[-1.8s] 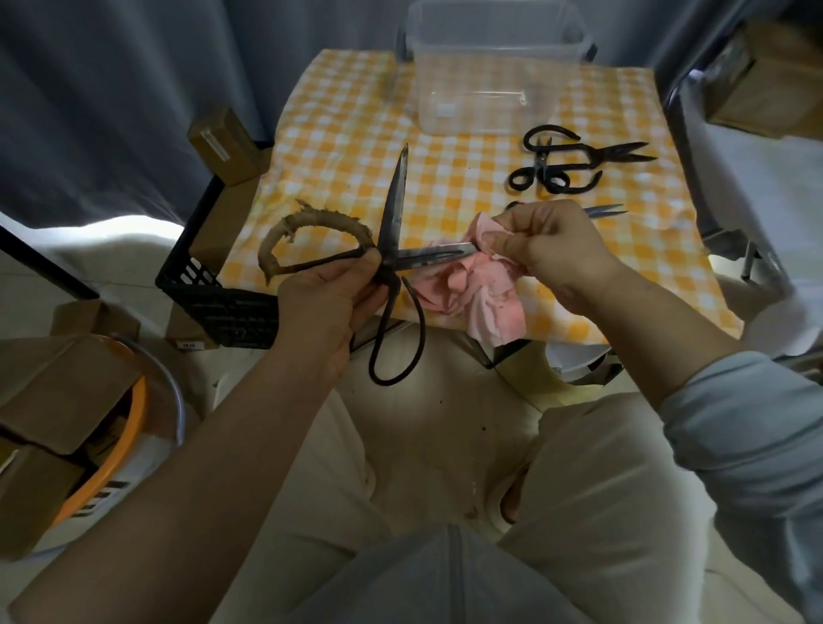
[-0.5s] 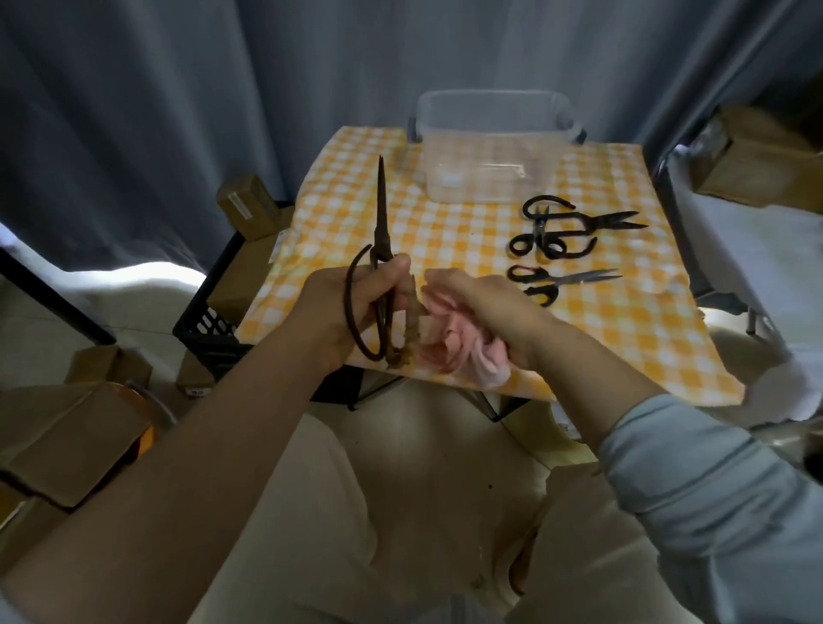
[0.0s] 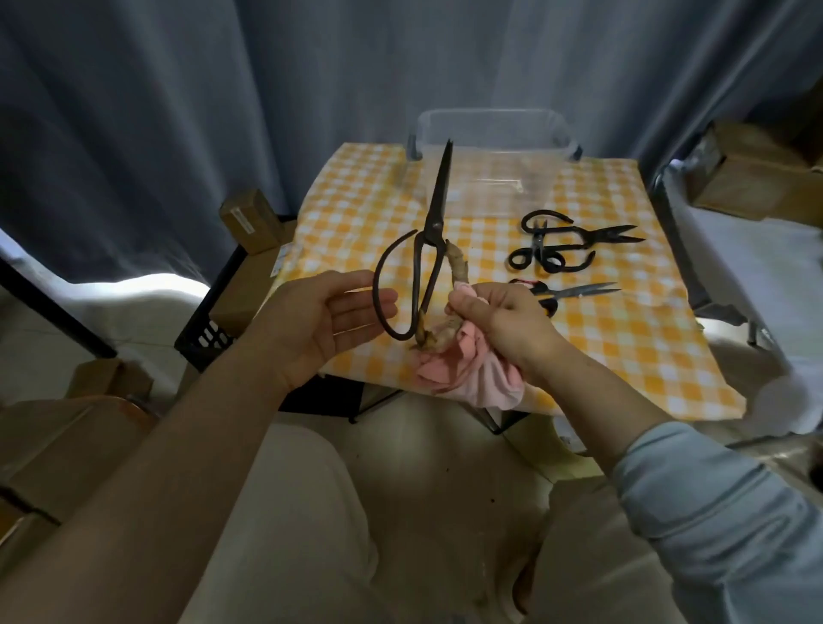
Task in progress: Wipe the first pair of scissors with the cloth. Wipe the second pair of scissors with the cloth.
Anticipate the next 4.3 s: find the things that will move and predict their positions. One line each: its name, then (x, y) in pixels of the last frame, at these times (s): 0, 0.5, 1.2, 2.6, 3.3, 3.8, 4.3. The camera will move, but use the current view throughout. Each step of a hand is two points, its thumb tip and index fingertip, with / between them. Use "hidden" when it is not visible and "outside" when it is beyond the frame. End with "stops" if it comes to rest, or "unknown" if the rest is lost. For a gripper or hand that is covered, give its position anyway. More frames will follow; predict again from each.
dark iron scissors with a wrapped handle: (432, 242) (409, 259) (390, 252) stops
pink cloth: (469, 367) (464, 356) (474, 342) (548, 389) (532, 403) (532, 369) (488, 377)
silver scissors with black plastic handles: (563, 293) (563, 293) (563, 293) (534, 283) (461, 318) (446, 332) (454, 322)
left hand: (367, 279)/(382, 280) (371, 300)/(377, 297) (378, 258)/(353, 254) (537, 334)/(523, 303) (426, 342)/(432, 328) (432, 345)/(443, 347) (437, 339)/(454, 349)
right hand: (451, 293)/(450, 323) (444, 275)/(451, 310) (476, 275)/(466, 293) (522, 313)/(512, 336) (480, 348)/(484, 377) (525, 287)/(512, 304) (466, 334)/(465, 322)

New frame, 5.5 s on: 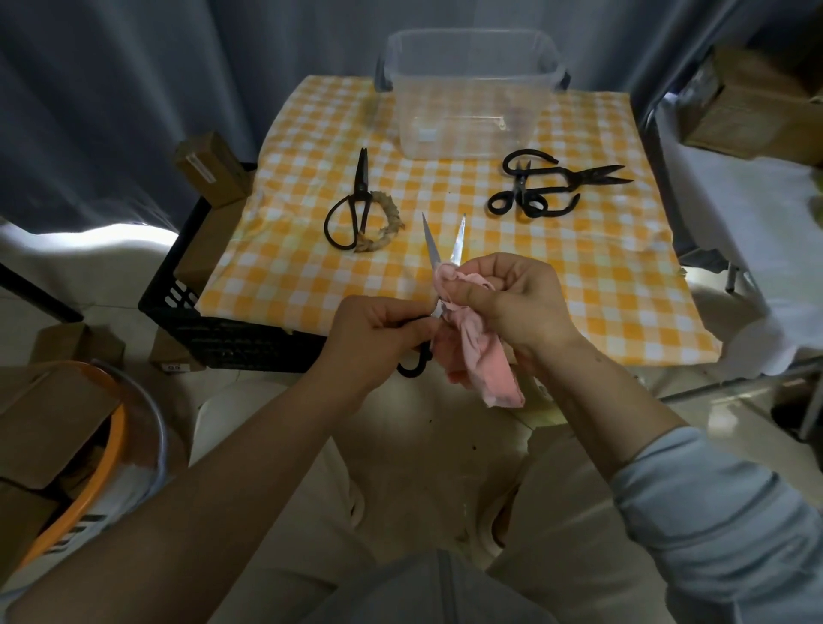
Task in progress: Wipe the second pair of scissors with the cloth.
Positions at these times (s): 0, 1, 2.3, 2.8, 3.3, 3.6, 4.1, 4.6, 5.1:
pink cloth: (476, 341) (479, 354) (443, 368) (440, 362) (441, 358) (437, 352) (441, 366) (442, 366) (447, 353)
left hand: (432, 320)/(440, 297) (421, 320)/(420, 299) (443, 323)/(444, 286) (430, 319)/(428, 279) (430, 313)/(439, 300) (428, 317)/(431, 289) (446, 321)/(451, 300) (436, 318)/(442, 296) (435, 320)/(437, 285)
right hand: (442, 285)/(454, 281) (460, 298)/(472, 277) (433, 278)/(439, 286) (436, 284)/(439, 279) (433, 278)/(439, 276) (433, 277)/(437, 273) (431, 270)/(447, 280) (440, 271)/(445, 283) (465, 260)/(463, 280)

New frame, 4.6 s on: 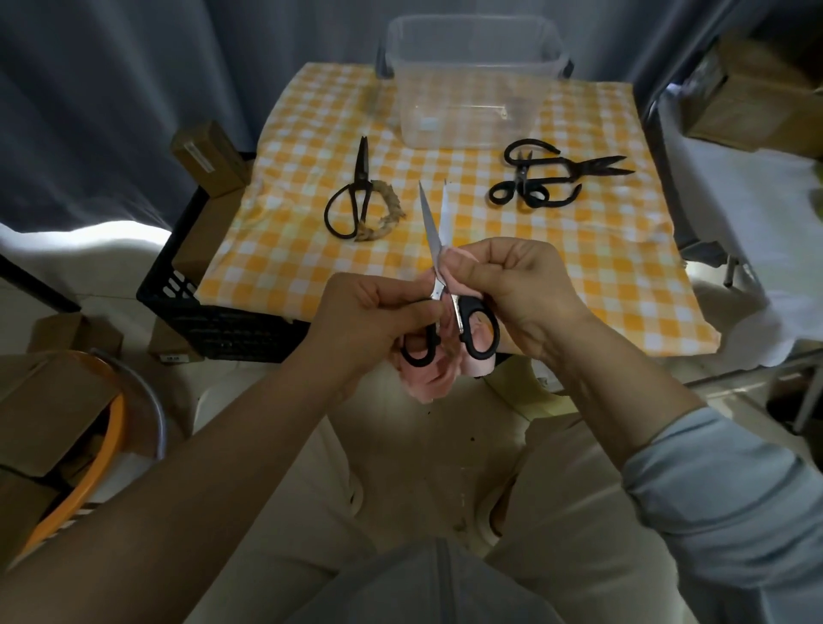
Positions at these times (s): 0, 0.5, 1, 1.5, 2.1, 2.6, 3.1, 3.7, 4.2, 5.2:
pink cloth: (442, 354) (448, 341) (447, 354) (449, 362) (472, 358) (468, 352) (533, 306) (494, 322) (496, 334) (493, 343)
silver scissors with black plastic handles: (444, 273) (446, 274) (445, 275) (449, 273) (433, 268) (434, 257) (399, 272) (431, 276) stops
left hand: (438, 306)/(444, 282) (437, 307)/(439, 272) (436, 310)/(436, 275) (443, 310)/(460, 291) (419, 299)/(423, 281) (417, 283)/(430, 285) (396, 283)/(402, 281) (427, 286)/(432, 286) (432, 287)/(439, 287) (431, 280)/(435, 278)
right hand: (442, 259)/(447, 270) (467, 248)/(465, 268) (454, 256)/(456, 272) (441, 283)/(450, 276) (460, 313)/(454, 294) (460, 300)/(460, 286) (564, 203)/(563, 202) (456, 276)/(448, 270) (440, 293)/(440, 280) (441, 268)/(444, 286)

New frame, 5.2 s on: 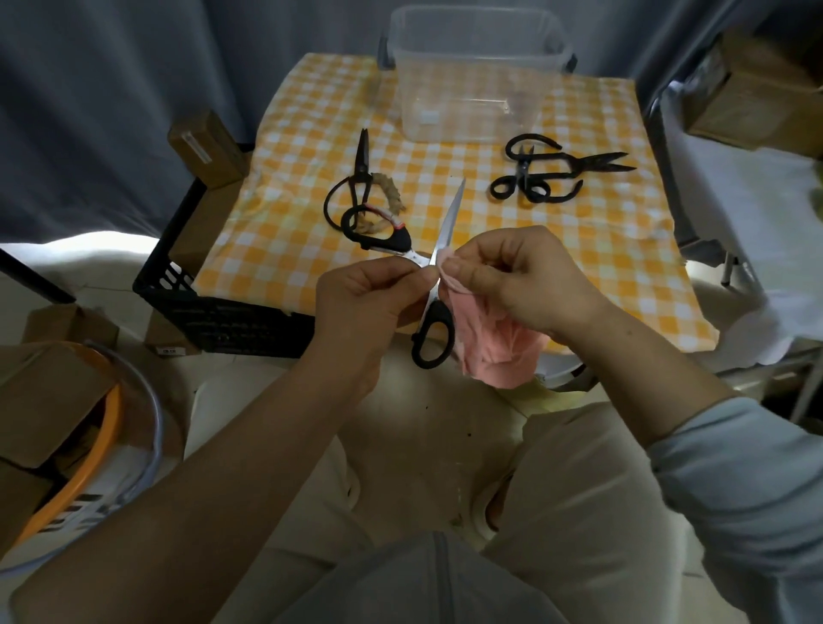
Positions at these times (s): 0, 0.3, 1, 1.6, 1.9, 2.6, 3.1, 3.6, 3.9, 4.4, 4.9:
pink cloth: (492, 337) (494, 333) (481, 336) (477, 340) (476, 338) (470, 339) (465, 297) (472, 269) stops
silver scissors with black plastic handles: (435, 265) (437, 267) (433, 269) (430, 266) (430, 263) (429, 240) (453, 183) (464, 149) (469, 153) (469, 164) (469, 164)
left hand: (431, 273)/(435, 271) (431, 275)/(434, 276) (424, 277)/(433, 275) (426, 274)/(434, 272) (427, 273)/(433, 270) (424, 248)/(427, 251) (449, 188)/(453, 197) (462, 154)/(463, 154) (467, 157)/(469, 159) (467, 171)/(469, 171) (463, 171)/(468, 170)
right hand: (441, 261)/(444, 279) (460, 273)/(458, 279) (449, 275)/(448, 287) (440, 259)/(468, 294) (441, 243)/(479, 292) (436, 233)/(475, 277) (465, 181)/(476, 212) (473, 146)/(483, 179) (476, 150)/(493, 187) (482, 163)/(478, 185) (486, 174)/(477, 179)

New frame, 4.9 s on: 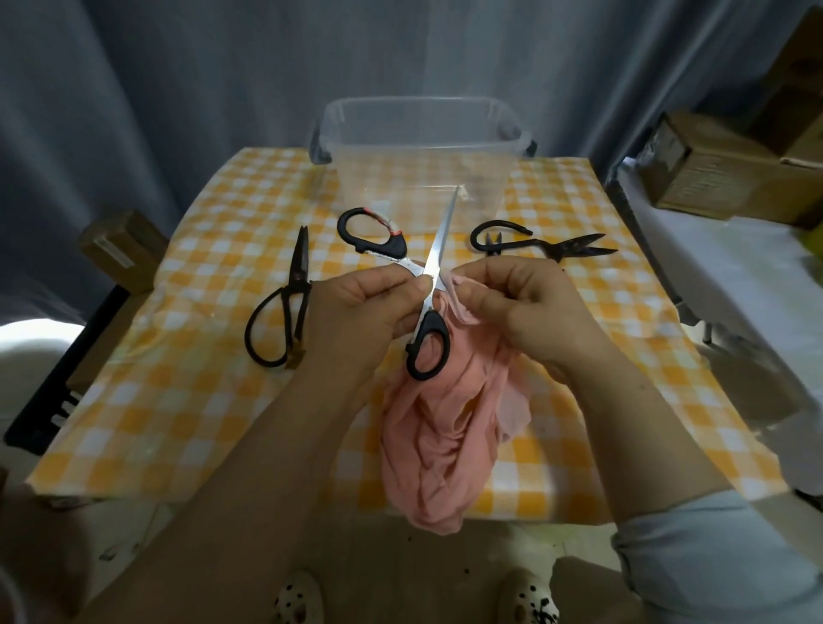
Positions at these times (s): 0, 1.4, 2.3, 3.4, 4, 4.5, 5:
pink cloth: (450, 412) (455, 404) (451, 401) (509, 350) (492, 354) (487, 357) (482, 359)
silver scissors with black plastic handles: (431, 275) (429, 277) (414, 269) (410, 260) (455, 285) stops
left hand: (424, 283)/(429, 283) (421, 283)/(434, 277) (408, 276)/(422, 271) (401, 270)/(410, 266) (446, 290)/(465, 292) (445, 295)/(466, 298) (445, 295)/(455, 296)
right hand: (454, 285)/(442, 292) (481, 313)/(461, 288) (469, 305)/(455, 286) (553, 239)/(551, 269) (483, 293)/(480, 278) (459, 294)/(455, 291) (461, 288)/(455, 303)

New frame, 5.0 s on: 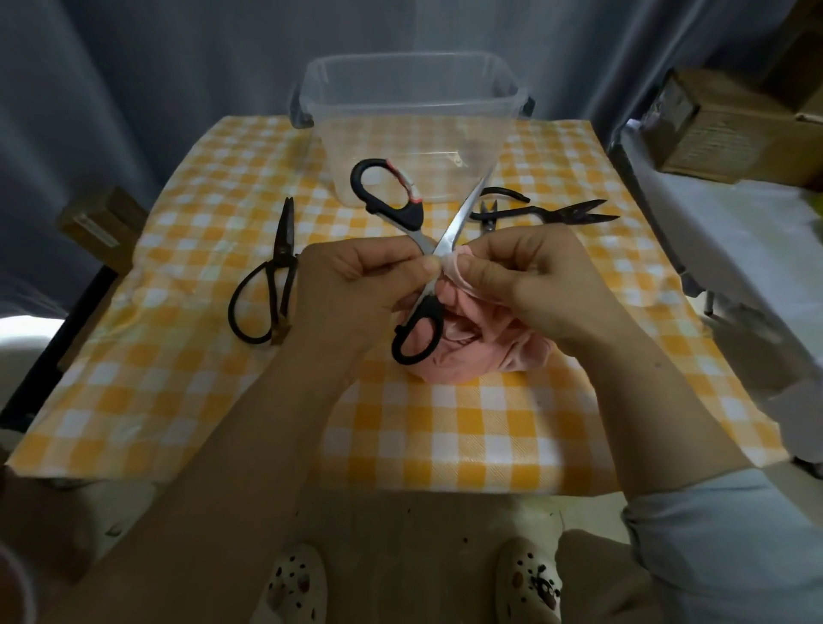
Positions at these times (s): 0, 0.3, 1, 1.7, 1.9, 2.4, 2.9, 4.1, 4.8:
pink cloth: (473, 332) (472, 332) (467, 327) (466, 328) (466, 328) (468, 328) (469, 328) (471, 329) (480, 316)
silver scissors with black plastic handles: (440, 253) (440, 254) (415, 243) (425, 246) (429, 249) (428, 249) (417, 245) (432, 254) (390, 228)
left hand: (433, 264)/(443, 264) (428, 259)/(439, 262) (409, 247)/(418, 239) (417, 250)/(436, 255) (422, 255)/(431, 263) (420, 251)/(436, 254) (411, 248)/(426, 250) (423, 260)/(439, 259) (382, 237)/(394, 231)
right hand: (451, 257)/(445, 273) (448, 258)/(446, 277) (457, 255)/(451, 277) (460, 261)/(440, 224) (448, 254)/(431, 255) (453, 265)/(452, 274) (455, 262)/(453, 278) (462, 266)/(459, 283) (517, 246)/(510, 266)

